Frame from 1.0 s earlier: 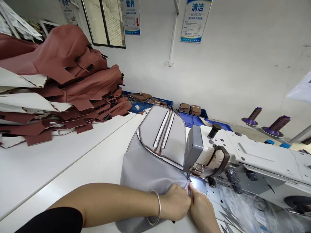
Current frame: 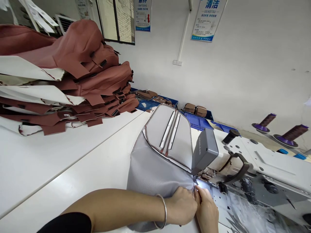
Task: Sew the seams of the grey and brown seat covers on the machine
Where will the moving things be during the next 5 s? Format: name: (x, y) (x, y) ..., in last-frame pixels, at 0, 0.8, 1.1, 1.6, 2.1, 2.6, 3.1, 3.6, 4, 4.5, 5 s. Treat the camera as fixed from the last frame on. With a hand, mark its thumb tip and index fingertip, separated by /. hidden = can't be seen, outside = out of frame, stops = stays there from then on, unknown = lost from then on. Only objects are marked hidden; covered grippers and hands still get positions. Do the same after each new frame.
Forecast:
grey seat cover: (161, 161) (160, 160) (160, 159) (160, 157) (163, 161) (166, 151) (165, 151) (161, 159) (160, 160) (160, 156) (161, 152)
left hand: (190, 212)/(193, 200) (189, 214)/(190, 210) (189, 212)/(190, 209) (191, 206)/(192, 204) (196, 227)/(192, 223) (193, 196)/(193, 188) (191, 203)/(188, 202) (191, 212)/(190, 212) (192, 218)/(192, 218) (189, 210)/(191, 212) (191, 192)/(189, 196)
right hand: (196, 191)/(194, 188) (197, 200)/(193, 186) (198, 200)/(193, 184) (197, 197)/(194, 184) (197, 193)/(194, 189) (195, 191)/(196, 197) (196, 194)/(194, 195) (200, 191)/(198, 194) (197, 195)/(195, 199) (196, 190)/(194, 193) (200, 191)/(199, 200)

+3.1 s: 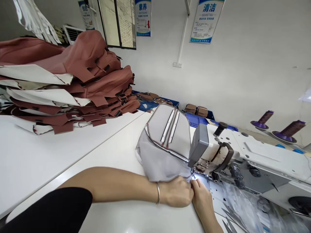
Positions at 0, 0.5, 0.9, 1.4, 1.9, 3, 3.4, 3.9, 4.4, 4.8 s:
grey seat cover: (164, 148) (160, 155) (159, 156) (159, 152) (160, 148) (160, 152) (160, 150) (159, 148) (159, 147) (160, 145)
left hand: (188, 193)/(185, 193) (188, 202)/(188, 203) (188, 208)/(189, 208) (186, 201)/(188, 202) (188, 184)/(186, 188) (188, 202)/(187, 204) (189, 199)/(188, 202) (188, 198)/(186, 197) unknown
right hand: (193, 187)/(191, 188) (197, 184)/(196, 187) (194, 188)/(193, 192) (193, 183)/(191, 186) (197, 184)/(197, 192) (197, 193)/(191, 197) (197, 192)/(190, 191) (203, 187)/(198, 185) stops

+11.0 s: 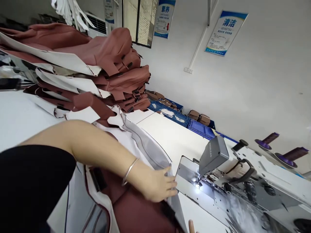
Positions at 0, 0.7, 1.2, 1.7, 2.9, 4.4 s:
brown seat cover: (129, 194) (109, 144) (126, 171) (126, 166) (138, 172) (157, 170)
left hand: (168, 192)/(180, 190) (180, 173)/(180, 176) (180, 176)/(179, 178) (181, 176)/(181, 177) (174, 164)/(180, 162) (193, 174)/(195, 172)

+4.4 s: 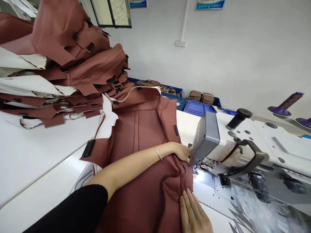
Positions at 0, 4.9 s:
brown seat cover: (141, 168) (138, 175)
left hand: (187, 164)/(189, 162) (201, 196)/(200, 194)

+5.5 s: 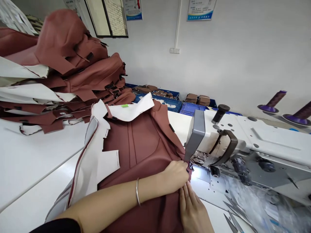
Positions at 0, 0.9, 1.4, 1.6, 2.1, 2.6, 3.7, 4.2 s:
left hand: (184, 179)/(182, 179) (187, 178)/(185, 177) (188, 175)/(185, 176) (188, 174)/(185, 175) (187, 176)/(188, 173) (176, 181)/(181, 177) (187, 182)/(184, 176) (187, 175)/(185, 173)
right hand: (185, 204)/(180, 188) (185, 205)/(180, 191) (186, 204)/(181, 190) (187, 202)/(182, 188) (187, 194)/(185, 182) (189, 195)/(185, 182) (186, 210)/(181, 194) (185, 209)/(181, 195)

